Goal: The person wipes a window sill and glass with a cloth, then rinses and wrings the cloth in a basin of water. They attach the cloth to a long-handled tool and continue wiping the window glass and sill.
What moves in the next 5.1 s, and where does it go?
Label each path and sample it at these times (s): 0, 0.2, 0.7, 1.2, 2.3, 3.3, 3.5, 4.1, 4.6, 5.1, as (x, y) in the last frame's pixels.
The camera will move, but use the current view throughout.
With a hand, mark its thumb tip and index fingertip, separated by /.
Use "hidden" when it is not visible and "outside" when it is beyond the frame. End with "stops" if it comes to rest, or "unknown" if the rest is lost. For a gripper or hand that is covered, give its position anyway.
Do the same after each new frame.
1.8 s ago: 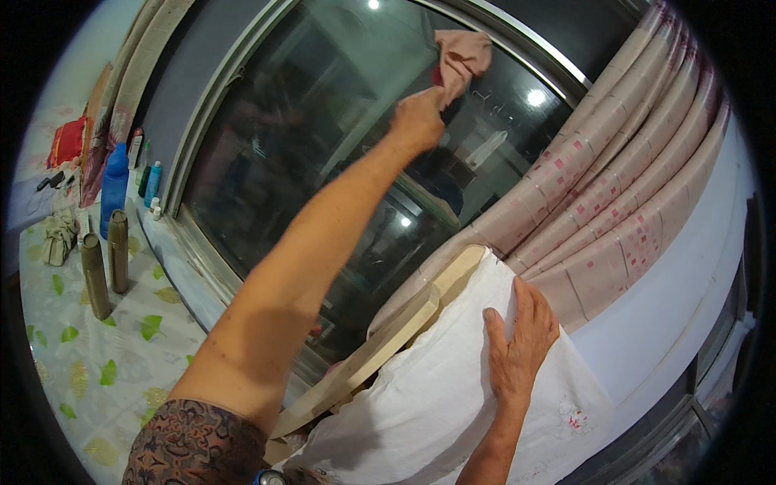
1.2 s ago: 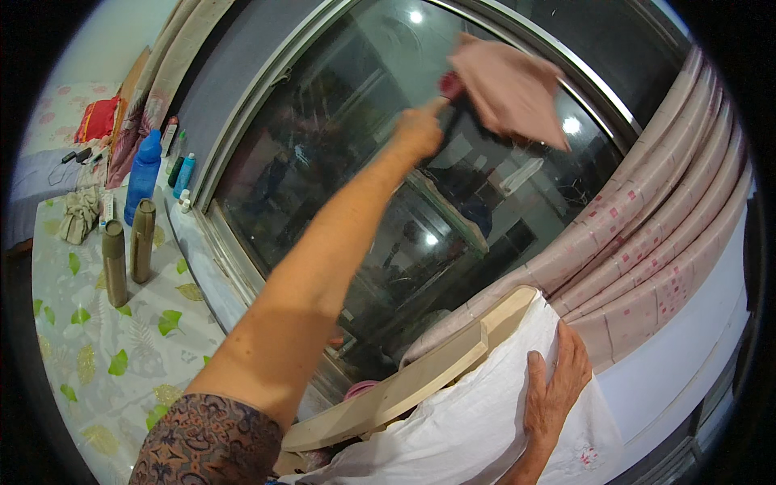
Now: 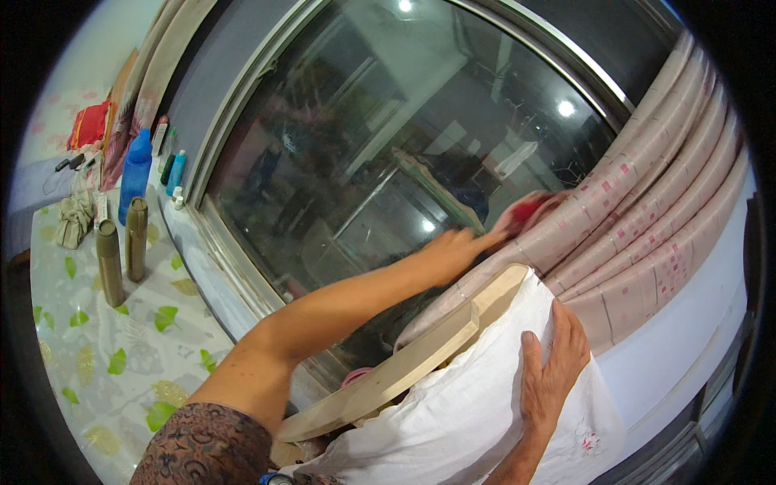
pink cloth: (524, 211) (426, 275) (519, 130) (472, 97) (472, 57) (428, 190) (265, 168) (361, 273) (280, 295) (219, 316)
red long-handled brush: (519, 216) (436, 275) (479, 115) (433, 119) (425, 43) (371, 184) (266, 191) (329, 278) (217, 335) (164, 357)
left hand: (475, 260)/(500, 237) (385, 313)/(413, 297) (459, 159)/(474, 134) (413, 132)/(418, 118) (394, 75)/(403, 59) (331, 243)/(336, 220) (270, 240)/(265, 221) (295, 325)/(302, 302) (162, 384)/(199, 364) (110, 402)/(124, 377)
right hand: (526, 338)/(559, 307) (525, 337)/(557, 305) (529, 339)/(560, 308) (527, 337)/(559, 307) (532, 339)/(564, 312) (543, 326)/(563, 299) (539, 319)/(556, 292) (551, 377)/(583, 343) (209, 384)/(219, 366) (130, 383)/(148, 362)

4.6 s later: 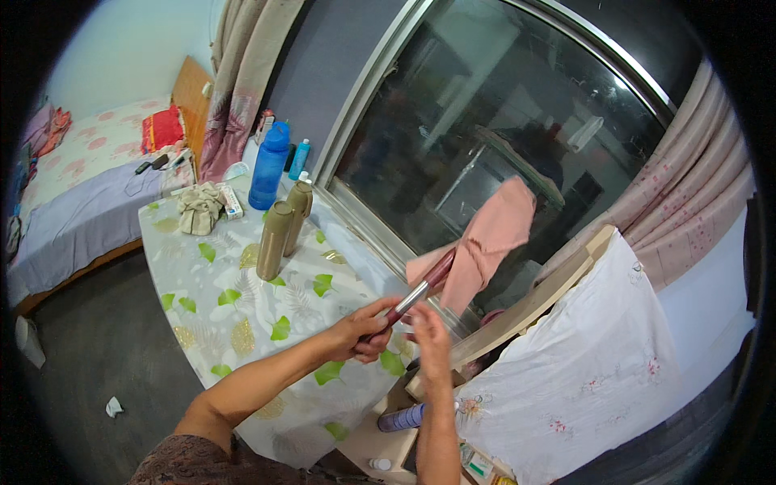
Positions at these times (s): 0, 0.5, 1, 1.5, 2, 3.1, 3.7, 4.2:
pink cloth: (485, 242) (434, 262) (359, 290) (282, 257) (290, 217) (331, 295) (283, 272) (241, 200)
red long-handled brush: (434, 275) (373, 303) (329, 348) (325, 354) (354, 393) (358, 410) (334, 365) (293, 344)
left hand: (387, 321)/(406, 304) (306, 357)/(316, 333) (324, 286)/(325, 265) (289, 194)/(299, 197) (343, 158)/(334, 169) (359, 231)/(390, 226) (300, 209)/(329, 206) (260, 158)/(295, 150)
right hand: (417, 316)/(414, 305) (338, 332)/(343, 314) (309, 374)/(309, 362) (309, 390)/(313, 379) (351, 454)/(360, 445) (350, 450)/(358, 442) (321, 403)/(333, 393) (276, 349)/(293, 343)

